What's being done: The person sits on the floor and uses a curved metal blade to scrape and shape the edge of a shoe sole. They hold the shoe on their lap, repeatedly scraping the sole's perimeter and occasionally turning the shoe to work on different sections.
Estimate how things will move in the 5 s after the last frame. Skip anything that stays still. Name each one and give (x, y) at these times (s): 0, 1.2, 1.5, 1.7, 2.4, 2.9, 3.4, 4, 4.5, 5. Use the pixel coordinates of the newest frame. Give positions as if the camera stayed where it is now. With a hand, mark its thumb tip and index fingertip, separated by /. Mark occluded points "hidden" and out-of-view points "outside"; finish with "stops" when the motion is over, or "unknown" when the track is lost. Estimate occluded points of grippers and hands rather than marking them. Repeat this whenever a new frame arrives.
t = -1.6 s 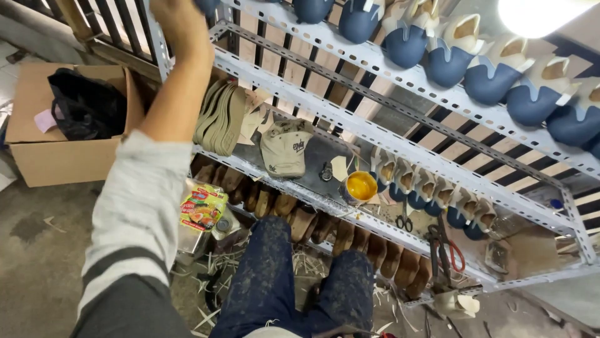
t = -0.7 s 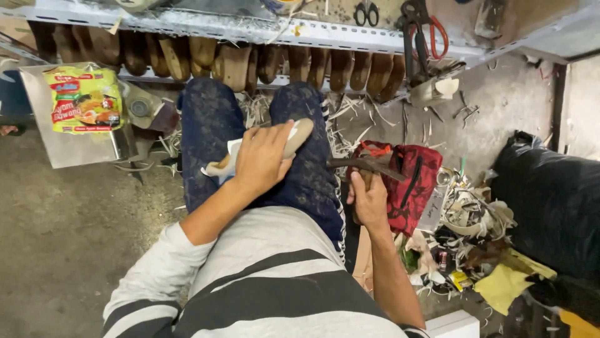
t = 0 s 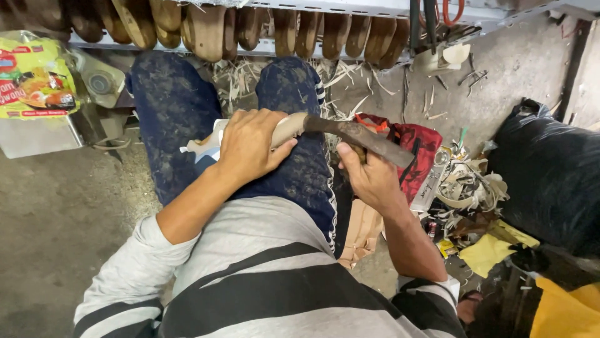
blue, white and beige shoe on a last: (246, 141) (243, 142) (242, 140) (242, 140) (242, 140) (244, 141) (245, 139) (248, 139) (261, 141) (256, 141)
cobbler's hammer with curved metal head: (358, 137) (317, 144) (317, 136) (333, 125) (346, 123) (350, 116) (360, 95) (353, 98) (373, 113) (360, 138)
left hand: (294, 145)/(287, 120) (296, 134)/(278, 125) (295, 136)/(277, 124) (296, 131)/(278, 124) (297, 133)/(278, 124) (299, 133)/(279, 124) (301, 134)/(281, 123) (301, 135)/(282, 123) (314, 154)/(301, 126) (311, 142)/(296, 126)
right hand: (335, 144)/(338, 162) (296, 145)/(301, 141) (299, 137)/(308, 133) (303, 130)/(311, 129) (319, 127)/(328, 127) (322, 118)/(326, 117) (341, 103)/(344, 135) (342, 107)/(344, 118) (360, 123)/(358, 122) (325, 142)/(334, 140)

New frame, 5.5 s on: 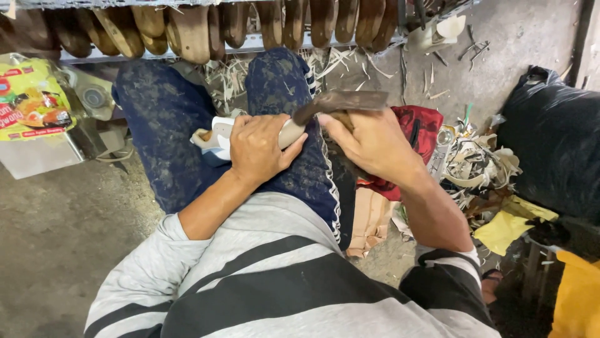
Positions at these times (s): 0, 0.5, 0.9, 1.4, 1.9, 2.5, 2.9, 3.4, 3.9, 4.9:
blue, white and beige shoe on a last: (248, 140) (247, 138) (247, 136) (248, 135) (279, 131) (275, 127) (271, 126) (271, 127) (275, 127) (261, 128)
cobbler's hammer with curved metal head: (339, 103) (340, 129) (342, 95) (355, 89) (374, 100) (359, 170) (395, 163) (413, 147) (408, 163) (412, 136)
left hand: (305, 136)/(289, 120) (301, 129)/(285, 117) (302, 129)/(286, 117) (301, 128)/(285, 116) (311, 167)/(314, 126) (309, 151)/(309, 121) (304, 148)/(301, 119) (304, 149)/(302, 121) (307, 150)/(302, 121) (285, 148)/(285, 118)
right hand: (317, 120)/(330, 122) (314, 129)/(325, 128) (331, 111)/(342, 129) (344, 97)/(349, 113) (361, 109)/(364, 137) (333, 171)/(340, 157) (332, 163)/(337, 161) (339, 161)/(343, 149) (342, 160)/(342, 154) (372, 143)/(374, 138)

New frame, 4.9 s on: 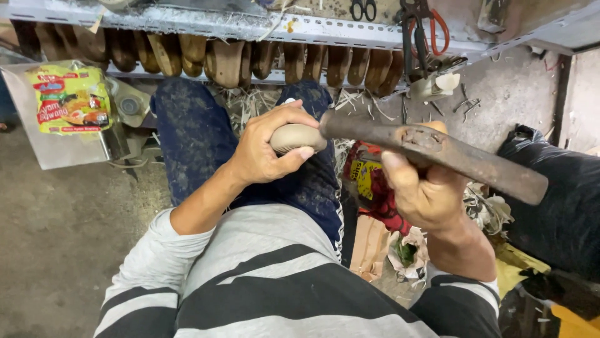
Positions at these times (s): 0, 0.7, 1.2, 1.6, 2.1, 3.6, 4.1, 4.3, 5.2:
blue, white and beige shoe on a last: (294, 132) (284, 130) (284, 131) (288, 135) (292, 140) (266, 129) (270, 131) (273, 132) (263, 126)
cobbler's hammer with curved metal head: (422, 146) (394, 132) (338, 171) (379, 168) (404, 145) (370, 159) (371, 143) (346, 142) (325, 160)
left hand: (313, 151)/(315, 127) (247, 107)/(288, 124) (250, 102)/(290, 128) (253, 101)/(294, 126) (264, 112)/(304, 139) (217, 89)/(268, 119) (222, 92)/(271, 121) (222, 92)/(268, 119) (204, 92)/(250, 117)
right hand: (388, 150)/(389, 147) (362, 148)/(370, 158) (324, 169)/(327, 160) (331, 161)/(332, 158) (371, 151)/(373, 143) (339, 152)/(343, 158) (339, 153)/(347, 151) (310, 154)/(310, 143) (300, 159)/(306, 155)

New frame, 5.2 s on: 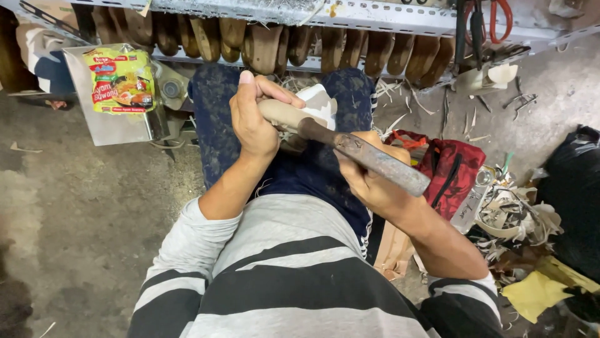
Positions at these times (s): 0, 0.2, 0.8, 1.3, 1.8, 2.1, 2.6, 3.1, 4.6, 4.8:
blue, white and beige shoe on a last: (298, 114) (293, 111) (294, 111) (293, 111) (300, 115) (314, 121) (341, 132) (293, 126) (287, 126) (288, 127)
cobbler's hammer with curved metal head: (361, 153) (358, 156) (387, 131) (385, 142) (395, 146) (388, 164) (439, 173) (446, 142) (389, 138) (373, 142)
left hand: (242, 76)/(285, 104) (232, 73)/(275, 99) (230, 73)/(269, 96) (223, 75)/(261, 97) (235, 80)/(275, 105) (264, 94)/(307, 119) (338, 144)/(360, 136) (341, 137)/(342, 116) (353, 133)/(327, 120) (352, 134)/(326, 122)
right hand: (335, 150)/(341, 147) (338, 151)/(343, 148) (360, 132)/(365, 127) (331, 141)/(338, 142) (374, 143)/(358, 172) (359, 167)/(365, 170) (413, 171)/(407, 171) (419, 144)/(411, 174) (360, 140)/(373, 142) (352, 143)/(367, 144)

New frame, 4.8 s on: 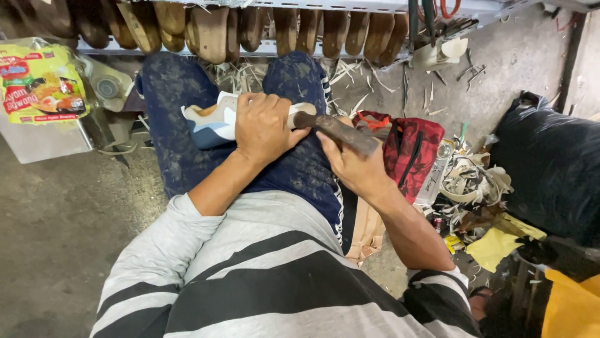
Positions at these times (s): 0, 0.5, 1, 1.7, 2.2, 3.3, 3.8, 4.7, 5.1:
blue, white and beige shoe on a last: (246, 120) (247, 114) (246, 118) (248, 117) (250, 116) (264, 108) (248, 117) (244, 114) (255, 120)
cobbler's hammer with curved metal head: (337, 131) (331, 133) (334, 128) (382, 103) (374, 95) (383, 106) (371, 115) (385, 109) (364, 130)
left hand: (314, 122)/(286, 112) (314, 121)/(285, 109) (312, 124)/(287, 112) (314, 116)/(290, 106) (315, 118)/(293, 104) (296, 120)/(283, 91) (252, 145)/(227, 106) (281, 131)/(262, 97) (306, 123)/(275, 100)
right hand: (314, 134)/(331, 133) (324, 136)/(333, 133) (310, 130)/(328, 128) (363, 106)/(355, 140) (365, 101)/(359, 111) (377, 113)/(375, 121) (358, 118)/(357, 139) (365, 111)/(354, 139) (343, 131)/(338, 153)

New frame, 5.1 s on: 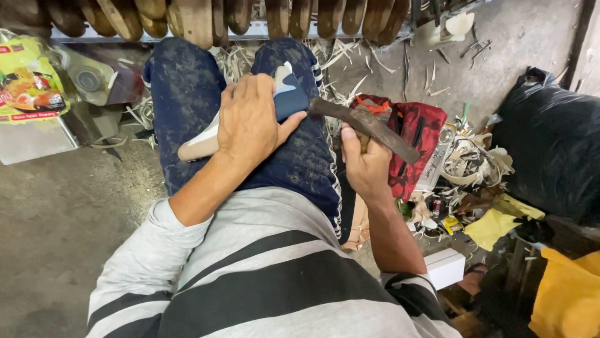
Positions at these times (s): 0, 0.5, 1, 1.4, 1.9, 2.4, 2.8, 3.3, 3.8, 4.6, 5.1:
blue, white and beige shoe on a last: (248, 116) (244, 116) (243, 116) (277, 105) (284, 95) (287, 94) (285, 94) (205, 120) (199, 124) (195, 125) (188, 126)
cobbler's hammer with curved metal head: (364, 123) (319, 128) (349, 94) (376, 99) (382, 86) (381, 48) (365, 42) (313, 87) (267, 96) (276, 106) (257, 117)
left hand: (303, 117)/(268, 94) (292, 121)/(261, 58) (298, 117)/(262, 54) (320, 117)/(306, 71) (314, 108)/(287, 52) (315, 112)/(285, 55) (307, 123)/(276, 52) (240, 135)/(199, 94) (220, 139)/(184, 98) (195, 147)/(159, 108) (133, 120)/(125, 107)
right hand: (342, 125)/(337, 148) (306, 127)/(308, 124) (333, 101)/(343, 121) (361, 105)/(359, 121) (363, 94)/(357, 120) (365, 59)/(362, 81) (352, 58)/(359, 74) (298, 108)/(316, 140) (239, 116)/(267, 160) (255, 117)/(259, 155) (244, 130)/(263, 162)

